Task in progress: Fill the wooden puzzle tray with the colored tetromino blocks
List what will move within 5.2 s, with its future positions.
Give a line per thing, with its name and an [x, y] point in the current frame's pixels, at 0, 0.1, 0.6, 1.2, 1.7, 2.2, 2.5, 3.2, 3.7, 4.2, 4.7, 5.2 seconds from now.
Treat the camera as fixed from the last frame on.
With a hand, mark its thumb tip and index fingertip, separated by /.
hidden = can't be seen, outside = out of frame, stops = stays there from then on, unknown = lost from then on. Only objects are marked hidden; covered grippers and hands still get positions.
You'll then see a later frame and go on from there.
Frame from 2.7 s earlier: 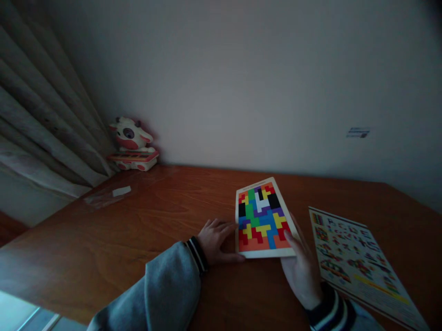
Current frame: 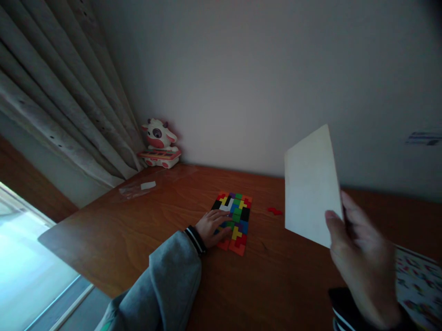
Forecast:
wooden puzzle tray: [308, 196] [317, 194] [285, 205] [306, 223] [305, 250] [287, 245] [295, 248] [298, 246] [297, 244] [292, 244] stops
orange-red puzzle block: [238, 249] [238, 249] [238, 249] [238, 249] [238, 249] [239, 250] [239, 249] hidden hidden [234, 247] [239, 248] [248, 251]
left hand: [230, 231]/[234, 220] [230, 231]/[234, 221] [231, 233]/[236, 225] [231, 233]/[234, 228] [232, 234]/[235, 231] [236, 241]/[239, 235] [236, 245]/[241, 234] [265, 240]/[262, 220] [257, 233]/[256, 223] [239, 256]/[244, 240] [239, 253]/[241, 246] [244, 240]/[244, 240]

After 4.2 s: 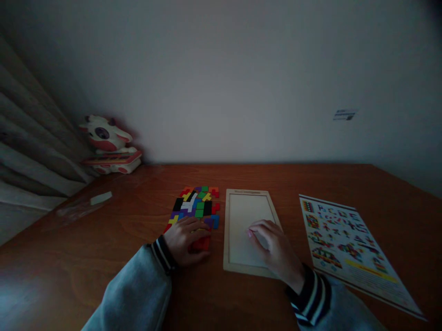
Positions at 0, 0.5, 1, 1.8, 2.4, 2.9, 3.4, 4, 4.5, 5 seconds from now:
orange-red puzzle block: [203, 245] [209, 245] [217, 245] [232, 245] [233, 255] [233, 257] [234, 258] [235, 258] [233, 263] [233, 263]
left hand: [209, 253]/[212, 235] [208, 250]/[211, 241] [211, 236]/[212, 235] [228, 255]/[229, 244] [226, 254]/[230, 250] [227, 262]/[232, 256] [227, 263]/[232, 257] [229, 264]/[232, 257] [225, 251]/[227, 227] [220, 241]/[218, 221]
right hand: [251, 233]/[247, 234] [246, 239]/[243, 244] [244, 242]/[242, 245] [243, 251]/[235, 247] [242, 254]/[235, 250] [240, 257]/[234, 255] [242, 255]/[235, 254] [243, 254]/[235, 253] [240, 260]/[233, 258] [239, 260]/[232, 257]

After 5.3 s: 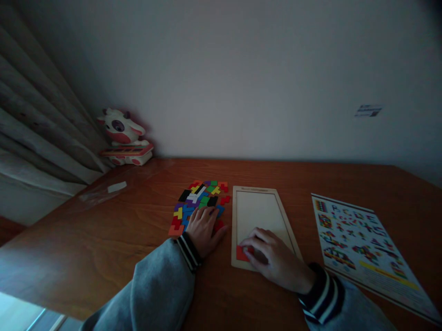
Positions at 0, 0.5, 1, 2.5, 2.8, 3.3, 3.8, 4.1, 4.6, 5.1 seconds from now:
black straight puzzle block: [211, 201] [214, 204] [212, 206] [211, 211] [213, 210] [212, 207] [209, 205] [209, 205] [206, 205] [238, 225]
left hand: [226, 227]/[220, 210] [225, 227]/[219, 211] [223, 226]/[217, 211] [208, 218]/[218, 210] [206, 218]/[217, 212] [203, 218]/[215, 211] [205, 216]/[213, 210] [210, 215]/[213, 212] [204, 212]/[212, 204] [223, 231]/[235, 227]
right hand: [248, 252]/[241, 249] [249, 253]/[241, 250] [249, 252]/[241, 249] [249, 252]/[241, 249] [249, 252]/[241, 250] [249, 252]/[241, 250] [249, 252]/[241, 250] [249, 252]/[242, 250] [249, 252]/[242, 250] [249, 251]/[240, 236]

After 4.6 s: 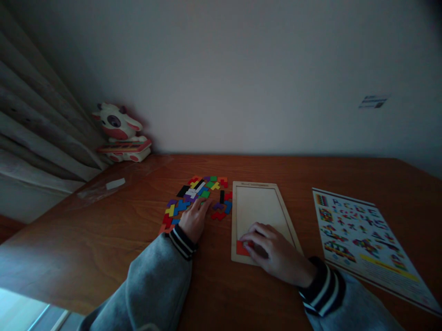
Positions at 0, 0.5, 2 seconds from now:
black straight puzzle block: [204, 200] [236, 220] [246, 235]
left hand: [203, 208]/[211, 200] [222, 226]/[234, 222] [236, 248]/[241, 241]
right hand: [249, 247]/[241, 244] [249, 246]/[240, 231] [252, 235]/[246, 233]

